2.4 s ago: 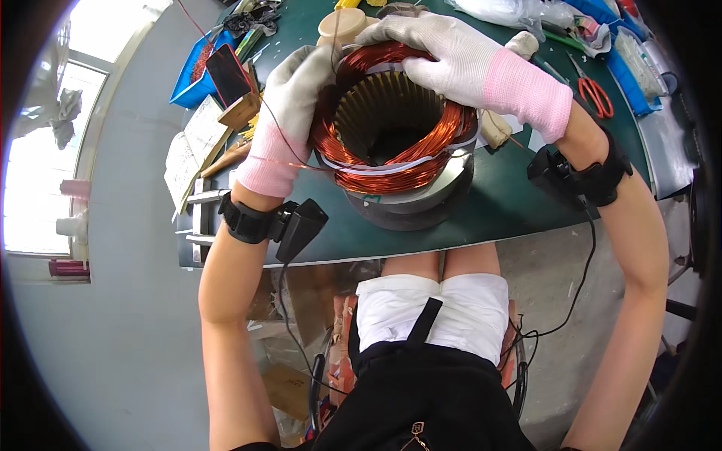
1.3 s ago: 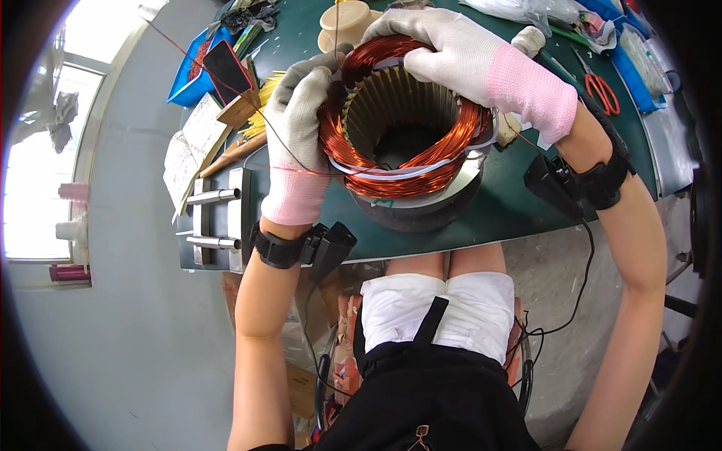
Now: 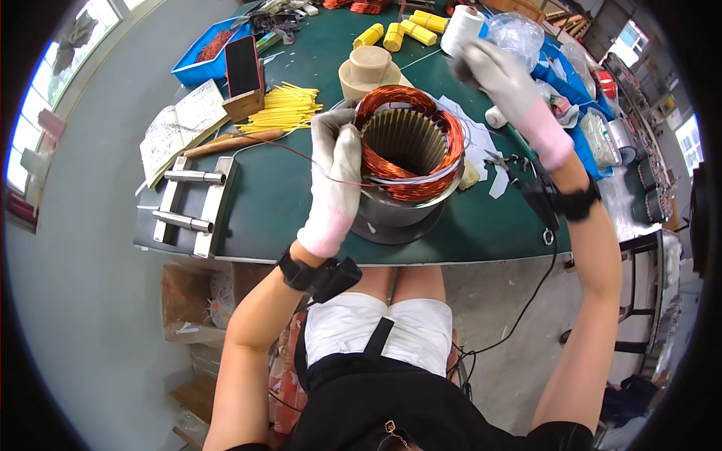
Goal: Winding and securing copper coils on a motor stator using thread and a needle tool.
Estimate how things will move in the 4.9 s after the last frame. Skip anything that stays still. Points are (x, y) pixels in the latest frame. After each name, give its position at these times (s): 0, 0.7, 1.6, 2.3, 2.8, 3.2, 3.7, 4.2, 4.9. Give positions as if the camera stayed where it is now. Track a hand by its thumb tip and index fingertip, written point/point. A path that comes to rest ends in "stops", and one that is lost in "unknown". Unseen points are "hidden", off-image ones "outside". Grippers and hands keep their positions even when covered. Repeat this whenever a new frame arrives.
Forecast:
motor stator with copper windings: (406, 152) (398, 156) (398, 151) (422, 164) (413, 147) (409, 166) (409, 166) (401, 155) (418, 170)
round dark turntable base: (397, 220) (392, 221) (390, 215) (430, 228) (431, 220) (418, 244) (418, 244) (422, 227) (445, 239)
left hand: (348, 129)/(353, 114) (364, 123)/(369, 97) (369, 107)/(377, 85) (416, 188)/(414, 149) (423, 178)/(406, 168) (374, 155)/(316, 108) (358, 218)/(348, 187) (409, 195)/(407, 160) (416, 180)/(414, 155)
right hand: (470, 52)/(462, 70) outside (473, 142)/(450, 104) (512, 54)/(483, 71) (449, 168)/(435, 142) (466, 171)/(450, 99) (475, 116)/(469, 107) (447, 170)/(431, 139) (448, 144)/(433, 126)

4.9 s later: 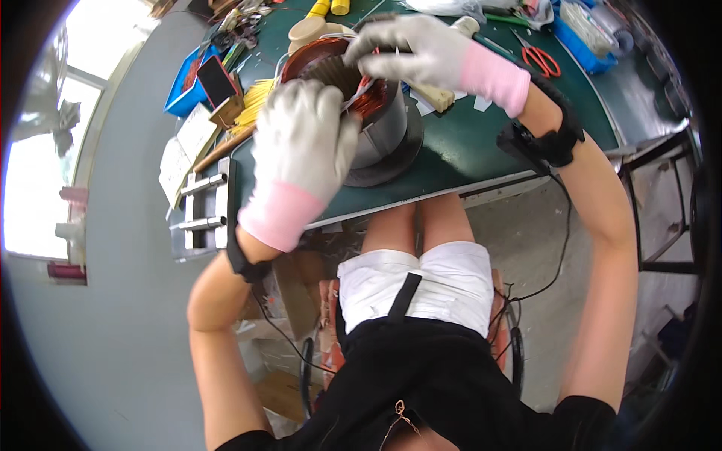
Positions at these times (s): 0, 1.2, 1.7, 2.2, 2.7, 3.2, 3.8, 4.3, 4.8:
motor stator with copper windings: (347, 104) (371, 102) (368, 102) (362, 102) (354, 100) (365, 99) (361, 101) (353, 102) (378, 101)
round dark turntable base: (386, 158) (427, 140) (425, 145) (422, 141) (413, 139) (421, 144) (422, 141) (418, 142) (444, 140)
long metal needle tool: hidden (498, 125) (428, 133) (424, 103) (471, 125) (429, 130) (423, 137) (415, 137) (438, 131)
left hand: (348, 113)/(336, 91) (341, 112)/(356, 75) (335, 116)/(339, 79) (351, 114)/(334, 85) (322, 135)/(317, 105) (333, 116)/(338, 82) (325, 110)/(324, 83) (322, 112)/(315, 85) (354, 96)/(348, 57)
right hand: (369, 68)/(354, 60) (524, 156)/(510, 137) (483, 176)/(464, 150) (469, 146)/(454, 128) (516, 150)/(511, 144) (484, 166)/(468, 146) (469, 180)/(458, 151) (456, 191)/(450, 155) (471, 182)/(463, 150)

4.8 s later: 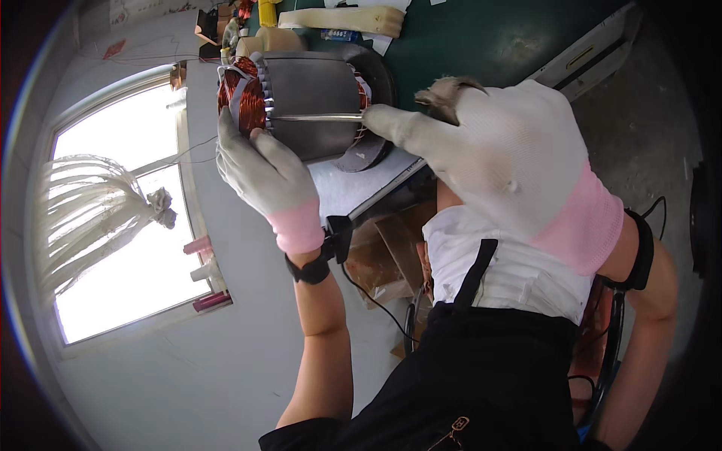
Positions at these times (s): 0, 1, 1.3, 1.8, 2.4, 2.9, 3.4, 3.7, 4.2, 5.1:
motor stator with copper windings: (293, 105) (296, 107) (295, 107) (283, 117) (286, 124) (297, 110) (293, 107) stops
round dark turntable base: (372, 104) (374, 99) (376, 90) (363, 147) (363, 147) (378, 98) (388, 79) (391, 80) (391, 80) (363, 95)
long metal needle tool: (329, 117) (327, 107) (333, 103) (229, 82) (229, 108) (338, 103) (347, 99) (338, 115) (334, 130) (397, 28)
left hand: (251, 138)/(223, 111) (254, 135)/(232, 114) (251, 142)/(229, 116) (245, 149)/(224, 128) (247, 155)/(237, 140) (247, 148)/(229, 143) (234, 150)/(224, 126) (237, 151)/(227, 126) (253, 149)/(228, 134) (270, 158)/(230, 152)
right hand: (445, 139)/(388, 110) (426, 137)/(385, 109) (431, 137)/(383, 112) (295, 80)/(272, 57) (262, 100)/(243, 89) (440, 129)/(407, 116) (414, 155)/(383, 117) (416, 164)/(394, 141) (425, 177)/(399, 154) (509, 51)/(473, 27)

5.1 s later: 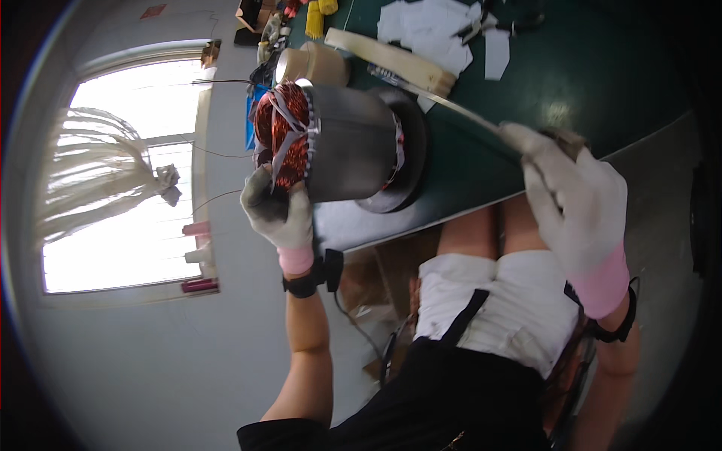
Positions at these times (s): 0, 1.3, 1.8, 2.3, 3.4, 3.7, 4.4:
round dark turntable base: (400, 152) (391, 181) stops
long metal needle tool: (451, 106) hidden (494, 44) stops
needle-nose pliers: (494, 20) (335, 106) (312, 103) (269, 142) (537, 63) (537, 54) (535, 31)
left hand: (299, 185)/(262, 171) (293, 179)/(282, 164) (297, 182)/(288, 171) (299, 183)/(295, 169) (293, 189)/(286, 163) (295, 184)/(272, 152) (192, 145)/(180, 118)
right hand: (542, 157)/(519, 128) (372, 94)/(351, 79) (329, 63)/(306, 60) (259, 109)/(244, 95) (553, 79)/(570, 71) (501, 115)/(462, 29) unknown

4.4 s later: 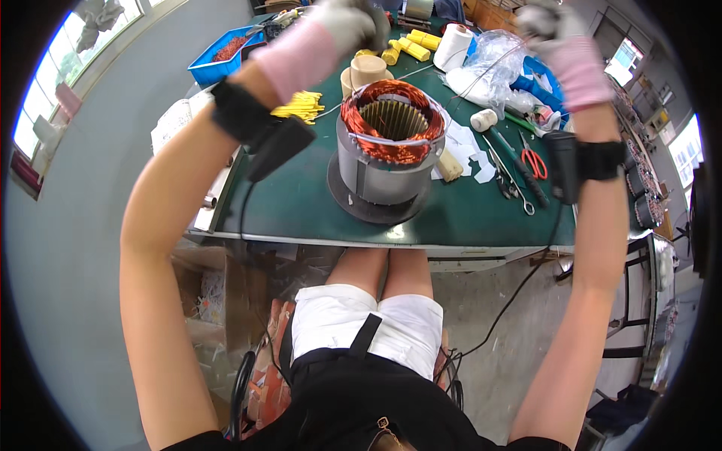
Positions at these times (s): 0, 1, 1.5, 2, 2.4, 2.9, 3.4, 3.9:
motor stator with copper windings: (390, 141) (390, 141) (387, 145) (391, 150) (392, 141) (393, 115) stops
round dark turntable base: (377, 197) (377, 197) (385, 202) (389, 207) (388, 198) hidden hidden hidden
crumpled clear plastic bag: (498, 58) (498, 58) (498, 58) (498, 58) (498, 58) (498, 58) (498, 58) (512, 61)
left hand: (380, 37)/(402, 21) (322, 156)/(322, 136) (364, 211)/(352, 168) (358, 168)/(337, 125) (348, 142)/(365, 133) (262, 84)/(278, 102) unknown
right hand: outside (449, 166)/(444, 151) (453, 133)/(459, 114) (513, 171)/(492, 192) (446, 116)/(439, 98) (507, 106)/(479, 129) (575, 77)/(568, 82) (504, 89)/(502, 86)

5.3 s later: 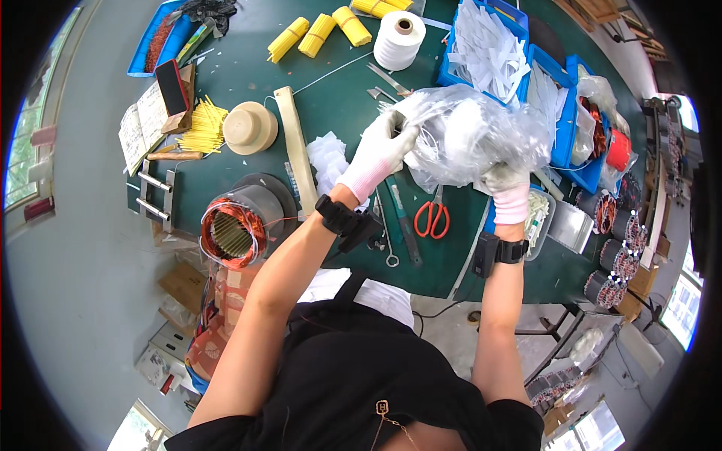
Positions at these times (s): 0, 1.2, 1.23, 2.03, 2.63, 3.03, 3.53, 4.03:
clear plastic bag of white material: (449, 130) (368, 82) (368, 85) (356, 107) (374, 102) (376, 93) (385, 103) (382, 110)
crumpled clear plastic bag: (505, 141) (478, 165) stops
left hand: (416, 131)/(407, 131) (342, 92)/(344, 62) (346, 95)/(349, 68) (335, 96)/(342, 101) (340, 84)/(353, 87) (362, 100)/(373, 97) (373, 100)/(385, 92) (362, 115)/(370, 86)
right hand: (482, 153)/(487, 129) (444, 121)/(443, 104) (421, 103)/(416, 89) (377, 121)/(402, 97) (400, 106)/(423, 62) (398, 116)/(393, 111) (391, 129)/(403, 104) (385, 134)/(398, 128)

